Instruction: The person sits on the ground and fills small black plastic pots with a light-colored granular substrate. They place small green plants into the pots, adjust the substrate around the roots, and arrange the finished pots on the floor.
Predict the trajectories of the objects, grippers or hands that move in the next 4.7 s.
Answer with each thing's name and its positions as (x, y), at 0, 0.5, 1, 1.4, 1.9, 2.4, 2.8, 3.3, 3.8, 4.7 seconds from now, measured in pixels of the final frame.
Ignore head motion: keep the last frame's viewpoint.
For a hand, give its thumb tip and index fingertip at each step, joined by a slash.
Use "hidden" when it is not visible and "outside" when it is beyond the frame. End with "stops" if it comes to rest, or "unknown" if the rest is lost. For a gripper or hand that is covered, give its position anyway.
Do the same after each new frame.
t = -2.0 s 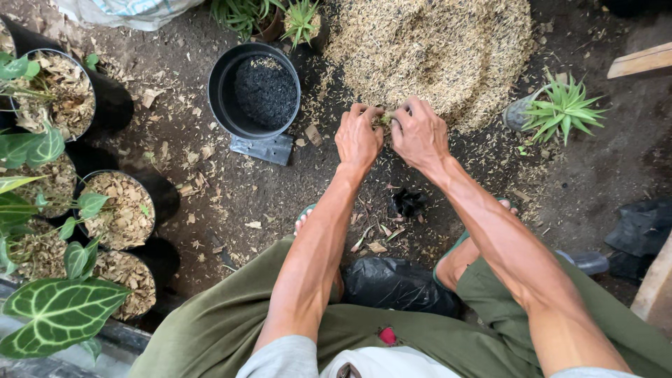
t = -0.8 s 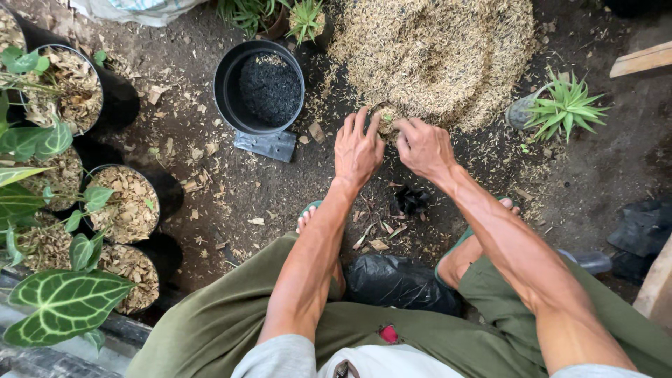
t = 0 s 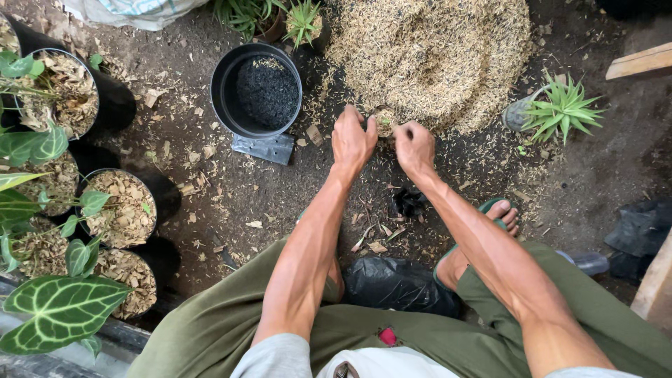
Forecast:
small black pot with husks and a tiny seedling: (383, 123) (369, 108) (355, 99) (379, 113) stops
left hand: (372, 117)/(359, 120) (349, 108)/(354, 119) (337, 100)/(339, 112) (367, 117)/(364, 130) (372, 121)/(364, 112) (382, 123)/(371, 106) (380, 119)/(378, 103) stops
right hand: (397, 129)/(396, 139) (397, 125)/(390, 122) (385, 101)/(380, 95) (400, 110)/(400, 113) (396, 106)/(400, 109) (410, 95)/(407, 96) (427, 80)/(427, 63) (414, 87)/(424, 65) (423, 64)/(428, 54) (410, 82)/(421, 59)

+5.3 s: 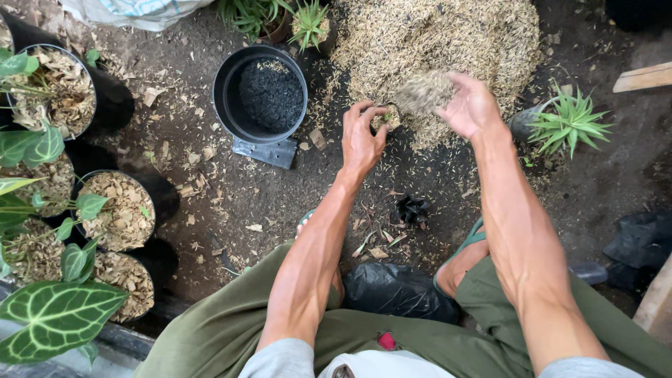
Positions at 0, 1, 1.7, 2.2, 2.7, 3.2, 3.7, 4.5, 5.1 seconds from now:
right hand: (448, 74)/(434, 71) (400, 109)/(382, 102) (416, 117)/(399, 111) (396, 124)/(401, 126) (410, 110)/(410, 113) (415, 90)/(426, 66) (417, 81)/(427, 69) (412, 110)/(406, 101) (404, 118)/(403, 110)

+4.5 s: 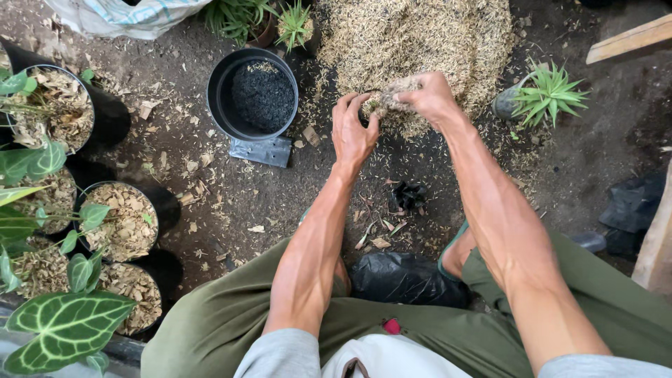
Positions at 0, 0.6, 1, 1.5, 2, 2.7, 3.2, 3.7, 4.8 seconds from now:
left hand: (372, 115)/(366, 96) (370, 117)/(368, 98) (367, 114)/(369, 96) (361, 110)/(365, 96) (367, 117)/(365, 99) (376, 119)/(362, 88) (381, 113)/(356, 89) (371, 116)/(351, 92) (379, 118)/(350, 93)
right hand: (398, 96)/(392, 88) (392, 105)/(390, 98) (387, 106)/(385, 102) (381, 119)/(384, 126) (390, 108)/(384, 104) (406, 76)/(413, 55) (407, 63)/(412, 58) (421, 68)/(413, 66) (396, 114)/(389, 106)

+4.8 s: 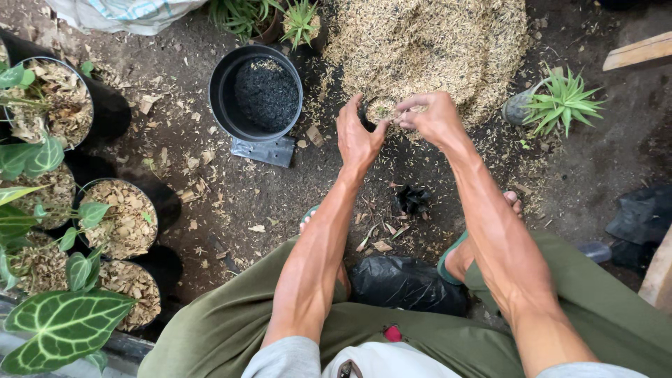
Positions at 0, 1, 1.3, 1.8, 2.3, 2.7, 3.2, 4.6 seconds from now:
left hand: (385, 121)/(356, 94) (394, 139)/(372, 110) (384, 129)/(370, 106) (384, 124)/(372, 99) (382, 123)/(363, 95) (382, 126)/(352, 98) (393, 139)/(360, 108) (371, 119)/(359, 121)
right hand: (403, 117)/(396, 109) (430, 83)/(425, 75) (436, 81)/(428, 79) (426, 92)/(429, 87) (411, 98)/(405, 90) (393, 99)/(374, 99) (394, 104)/(377, 102) (399, 111)/(404, 110)

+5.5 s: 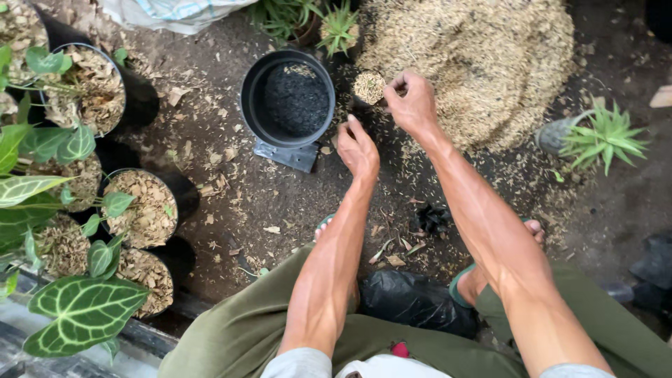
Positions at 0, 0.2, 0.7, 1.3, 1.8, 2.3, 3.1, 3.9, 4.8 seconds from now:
small black pot with husks and a tiny seedling: (369, 88) (362, 91) (365, 96) (367, 97) (366, 95) (360, 96) (346, 86) (347, 76) (358, 89)
small spiky plant in a black pot: (340, 31) (340, 31) (340, 31) (340, 31) (342, 32) (343, 40) (338, 24) (341, 26) (388, 31)
left hand: (352, 115)/(355, 123) (350, 114)/(353, 123) (356, 101)/(356, 115) (361, 101)/(359, 113) (357, 101)/(359, 111) (350, 102)/(353, 111) (340, 96)/(343, 105) (343, 88)/(346, 98) (347, 95)/(349, 105)
right hand: (388, 89)/(392, 94) (378, 86)/(382, 88) (377, 34)/(379, 38) (364, 13)/(365, 11) (363, 11)/(362, 12) (359, 22)/(363, 19) (362, 2)/outside outside outside

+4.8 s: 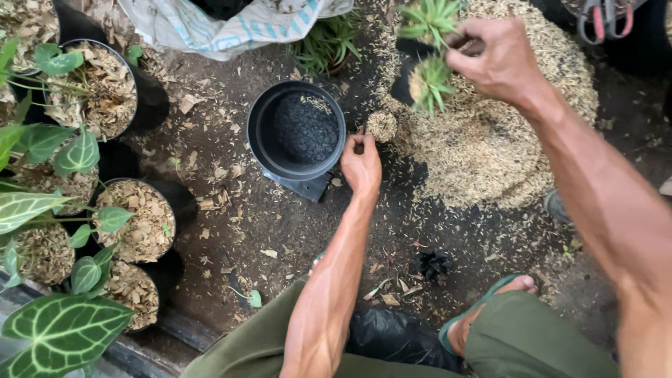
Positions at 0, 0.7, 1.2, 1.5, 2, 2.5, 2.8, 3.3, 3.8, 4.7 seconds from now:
small black pot with husks and a tiny seedling: (380, 127) (431, 118) (434, 128) (450, 176) hidden hidden hidden hidden hidden hidden
small spiky plant in a black pot: (425, 85) (472, 158) (511, 191) outside hidden hidden hidden hidden hidden hidden
small spiky plant in a black pot: (427, 24) (484, 94) (531, 80) hidden hidden hidden hidden hidden hidden hidden
left hand: (368, 133)/(368, 141) (406, 125)/(404, 140) (399, 137)/(394, 160) (317, 225)/(333, 278) unknown
right hand: (455, 46)/(451, 48) (504, 128)/(501, 127) (559, 139)/(547, 136) outside unknown

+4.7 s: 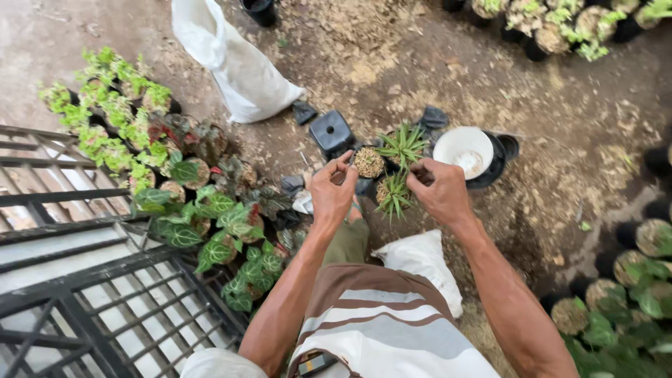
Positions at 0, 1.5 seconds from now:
small black pot with husks and a tiny seedling: (368, 163) outside
small spiky plant in a black pot: (393, 194) outside
small spiky plant in a black pot: (402, 147) outside
left hand: (353, 167)/(350, 175) outside
right hand: (410, 175)/(412, 167) outside

